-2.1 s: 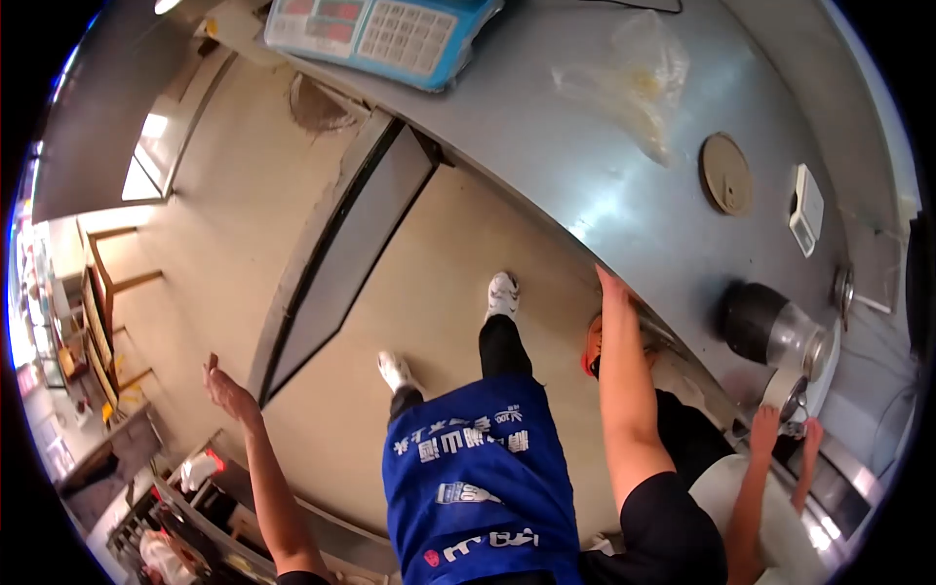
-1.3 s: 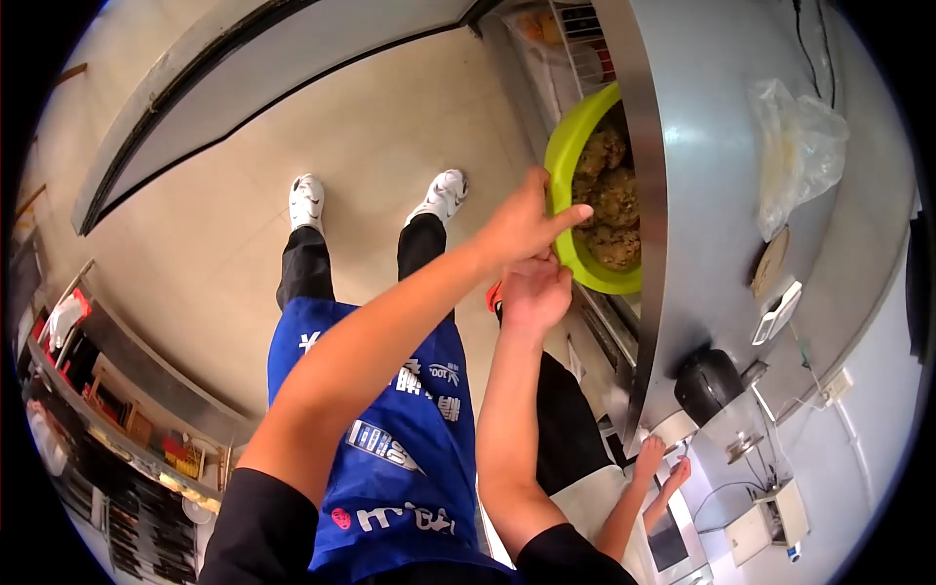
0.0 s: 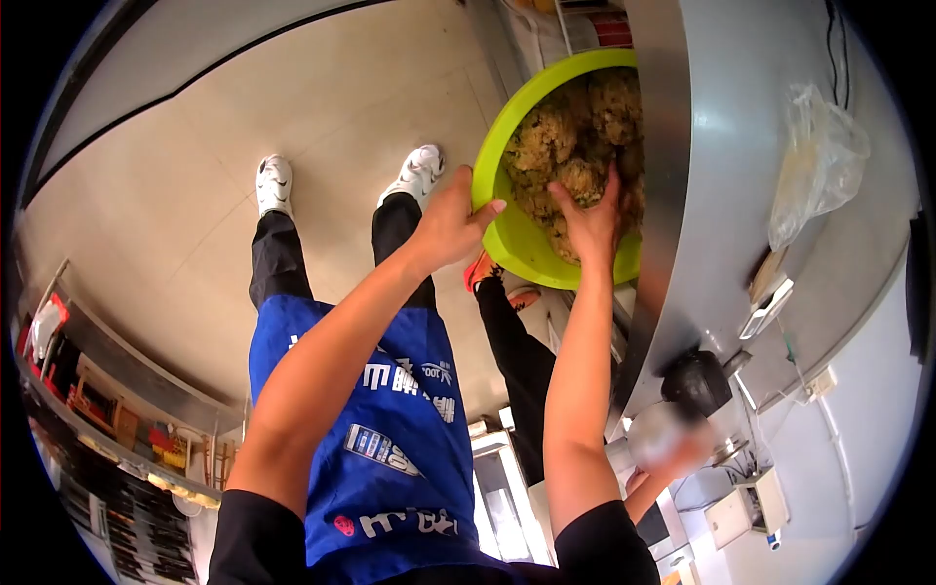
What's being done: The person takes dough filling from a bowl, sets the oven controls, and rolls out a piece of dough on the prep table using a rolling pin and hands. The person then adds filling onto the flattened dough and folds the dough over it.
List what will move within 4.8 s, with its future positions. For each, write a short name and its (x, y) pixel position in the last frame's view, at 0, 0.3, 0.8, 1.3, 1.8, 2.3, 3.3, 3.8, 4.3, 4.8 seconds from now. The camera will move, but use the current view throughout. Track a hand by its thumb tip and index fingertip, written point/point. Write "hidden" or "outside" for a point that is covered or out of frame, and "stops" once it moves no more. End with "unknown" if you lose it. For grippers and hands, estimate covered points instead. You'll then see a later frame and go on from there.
stainless steel fridge door: (168, 44) (168, 44) (168, 44) (168, 44) (168, 44) (168, 44) (168, 44) (168, 44) (168, 44) outside
large green plastic bowl: (582, 168) (581, 167) (580, 165) (581, 164) (582, 163) (580, 163) (581, 166) (593, 196) hidden hidden
lump of dough filling: (579, 181) (570, 180) (567, 183) (556, 183) (559, 189) (576, 189) (573, 296) (603, 389) (655, 423) (612, 521)
left hand: (502, 201)/(478, 186) (505, 204)/(475, 189) (505, 204)/(477, 189) (505, 203)/(479, 191) (505, 206)/(488, 183) (513, 207)/(486, 195) (520, 208)/(498, 192) (599, 191)/(577, 170) (599, 184)/(586, 172) unknown
right hand: (551, 183)/(618, 163) (535, 189)/(602, 165) (529, 193)/(597, 168) (535, 193)/(586, 160) (535, 193)/(595, 164) (556, 197)/(582, 170) (618, 274)/(583, 249) (650, 370)/(623, 344) (701, 402)/(697, 370) (675, 502)/(681, 484)

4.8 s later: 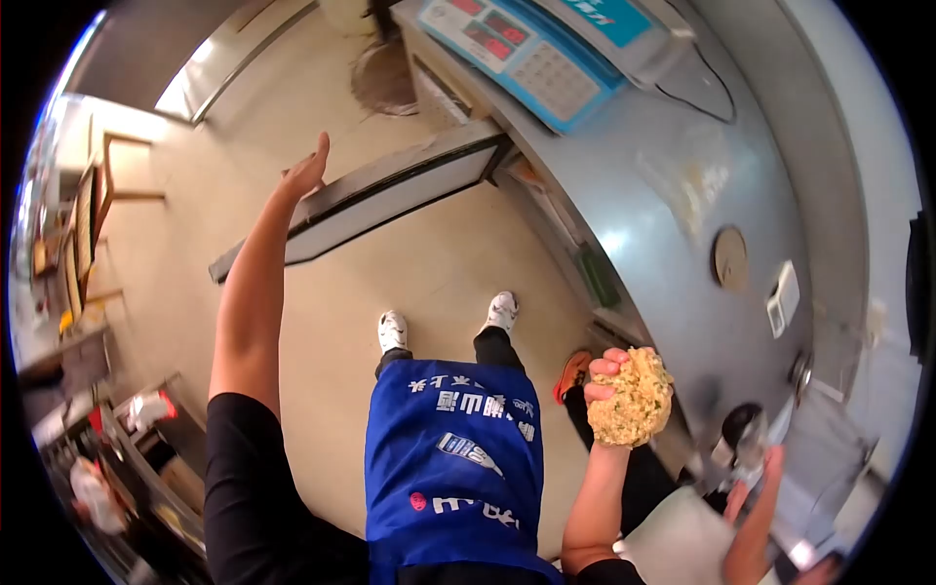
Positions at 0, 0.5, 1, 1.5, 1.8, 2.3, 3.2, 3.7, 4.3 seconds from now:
stainless steel fridge door: (366, 197) (422, 280) (558, 334) (558, 334) hidden hidden hidden hidden hidden
lump of dough filling: (632, 396) (531, 489) (564, 510) (515, 536) (367, 571) outside outside outside outside
left hand: (325, 137)/(323, 158) (370, 225)/(376, 231) (426, 380)/(418, 361) (396, 574)/(398, 552) (415, 567)/(411, 552) outside outside outside outside
right hand: (671, 380)/(650, 352) (577, 482)/(551, 457) (611, 508)/(590, 489) (548, 542)/(499, 533) (358, 575)/(333, 566) outside outside outside outside

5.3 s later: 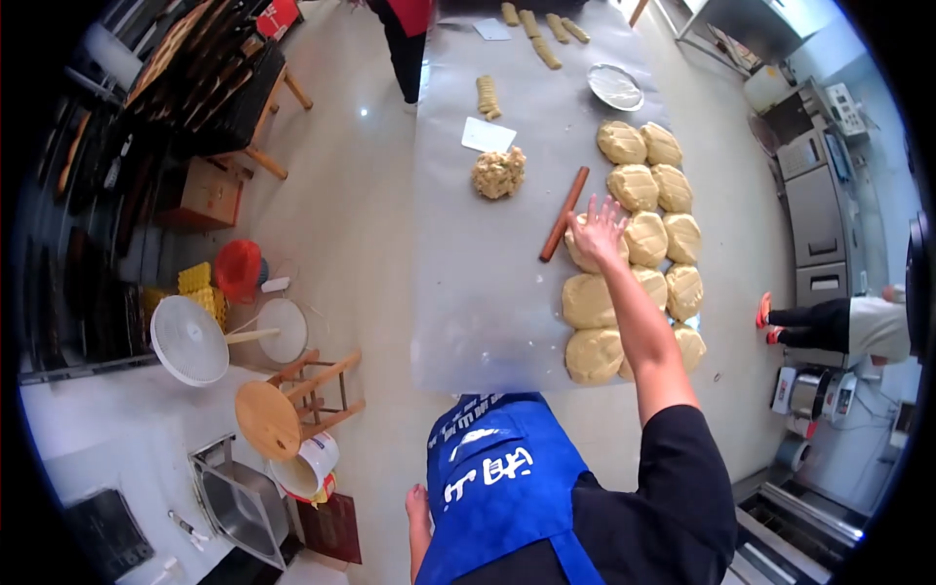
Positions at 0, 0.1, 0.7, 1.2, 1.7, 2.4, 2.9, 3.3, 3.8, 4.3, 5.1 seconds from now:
left hand: (421, 481)/(418, 479) (407, 476)/(406, 474) (427, 481)/(429, 479) (513, 463)/(499, 462) (536, 491)/(532, 491) (595, 494)/(593, 492) (627, 482)/(619, 483) (656, 488)/(649, 498) outside outside outside
right hand: (571, 212)/(598, 188) (582, 206)/(611, 183) (578, 261)/(589, 229) (636, 237)/(639, 207) (672, 242)/(682, 215) (669, 333)/(674, 299) (680, 362)/(679, 331) (680, 378)/(671, 356) (673, 373)/(665, 351) (668, 380)/(662, 364) (669, 375)/(668, 366)

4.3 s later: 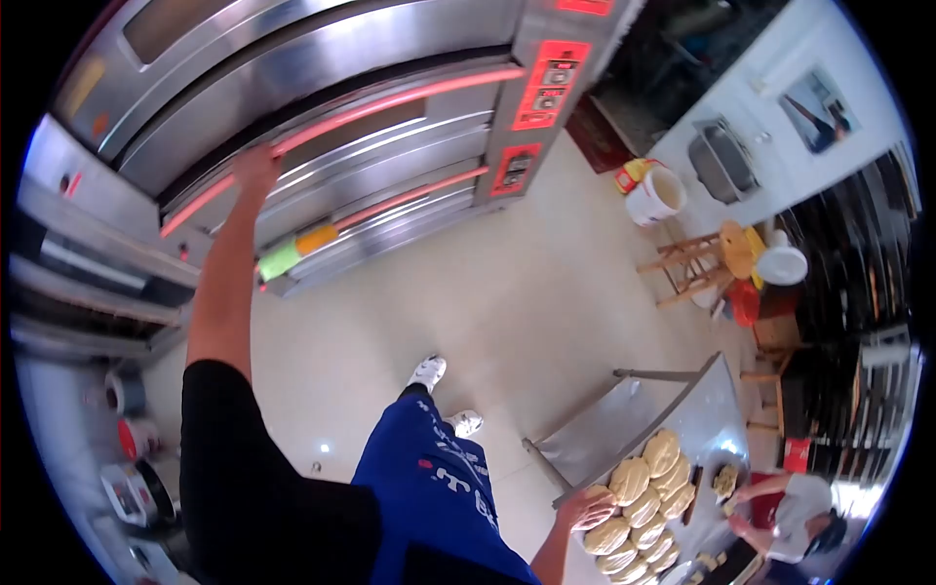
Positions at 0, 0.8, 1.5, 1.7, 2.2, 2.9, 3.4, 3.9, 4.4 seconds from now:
steel oven door with red handle: (348, 135) (370, 182) (368, 168) (374, 170) (364, 180) (355, 125) (408, 113) stops
left hand: (282, 155)/(268, 155) (296, 217)/(288, 215) (293, 213)/(281, 214) (293, 215)/(283, 214) (297, 217)/(292, 215) (272, 144)/(261, 142) (427, 242)/(415, 217) (587, 209)/(570, 219) (562, 87)/(558, 94)
right hand: (587, 488)/(614, 494) (588, 492)/(615, 497) (592, 489)/(616, 494) (593, 490)/(617, 494) (582, 482)/(609, 485) (598, 488)/(629, 496) (609, 484)/(621, 505) (656, 462)/(660, 485) (693, 415)/(704, 436)

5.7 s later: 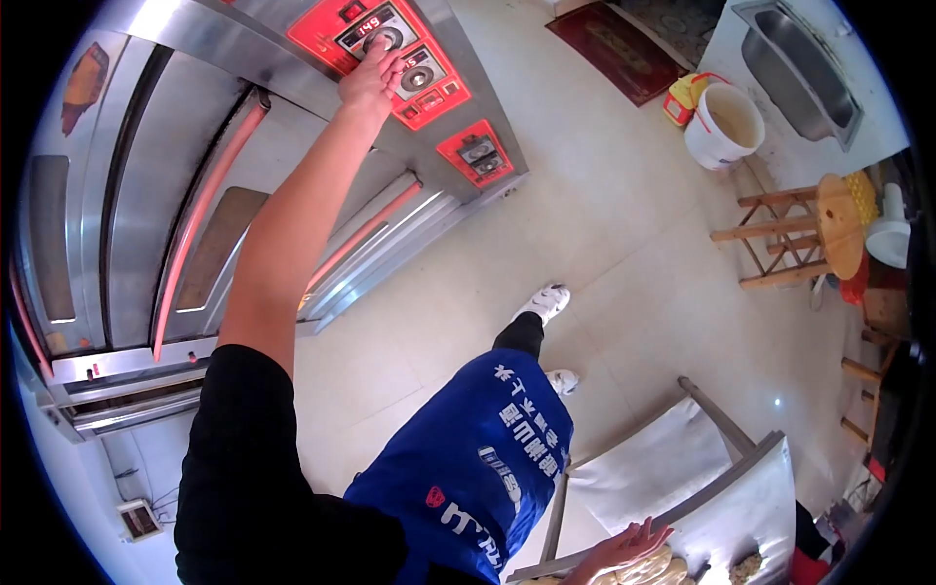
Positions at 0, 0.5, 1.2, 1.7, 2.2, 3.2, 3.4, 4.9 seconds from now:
round oven temperature dial: (385, 41) (383, 41) (382, 42) (383, 41) (370, 56) stops
left hand: (385, 38)/(387, 51) (386, 36)/(387, 48) (386, 35)/(388, 47) (387, 36)/(388, 48) (392, 99)/(419, 127) (696, 211)/(690, 208) (763, 249)/(757, 247) (804, 529)/(798, 537)
right hand: (639, 526)/(668, 526) (619, 528)/(644, 529) (630, 533)/(660, 537) (630, 533)/(660, 536) (638, 538)/(667, 545) outside (648, 563)/outside (746, 556)/(739, 555)

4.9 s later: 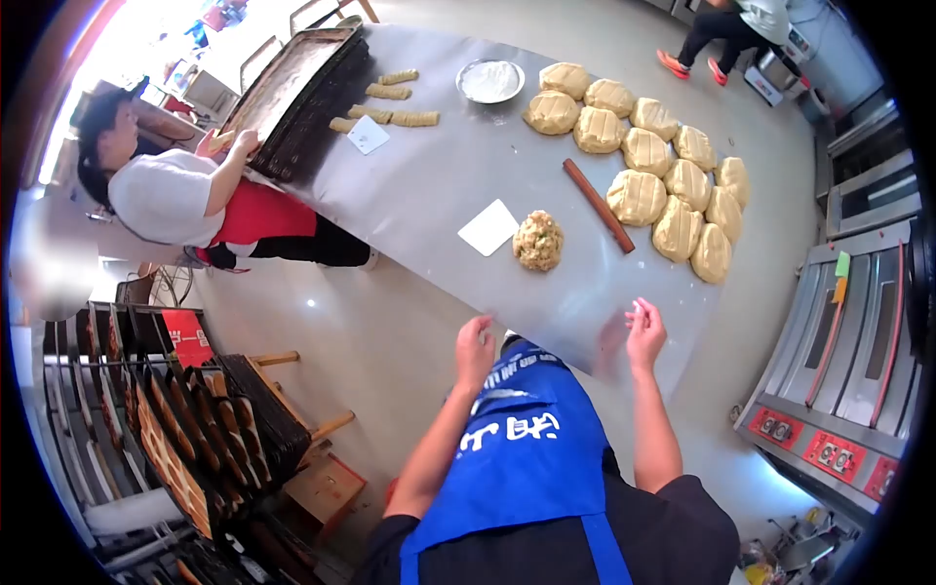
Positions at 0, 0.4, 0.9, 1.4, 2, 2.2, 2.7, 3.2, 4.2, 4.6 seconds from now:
lump of dough filling: (538, 241) (538, 241) (538, 241) (538, 241) (538, 244) (510, 213) (465, 127) stops
plain white plastic dough scraper: (488, 227) (498, 220) (463, 204) (530, 223) (556, 271) (526, 230) (520, 152) (486, 149) (459, 117) (421, 175)
left hand: (488, 335)/(487, 322) (491, 250)/(482, 216) (446, 208)/(449, 196) (462, 220)/(475, 190) (524, 237)/(520, 212) (509, 211)/(507, 181) (451, 136)/(450, 119) (408, 165)/(412, 161) (356, 189)/(362, 188) (347, 192)/(354, 191)
right hand: (639, 309)/(638, 302) (624, 284)/(625, 276) (542, 279)/(547, 274) (535, 219)/(549, 221) (569, 261)/(567, 264) (537, 219)/(531, 219) (528, 141)/(531, 149) (490, 134)/(496, 142) (452, 128)/(455, 122) (425, 169)/(432, 172)

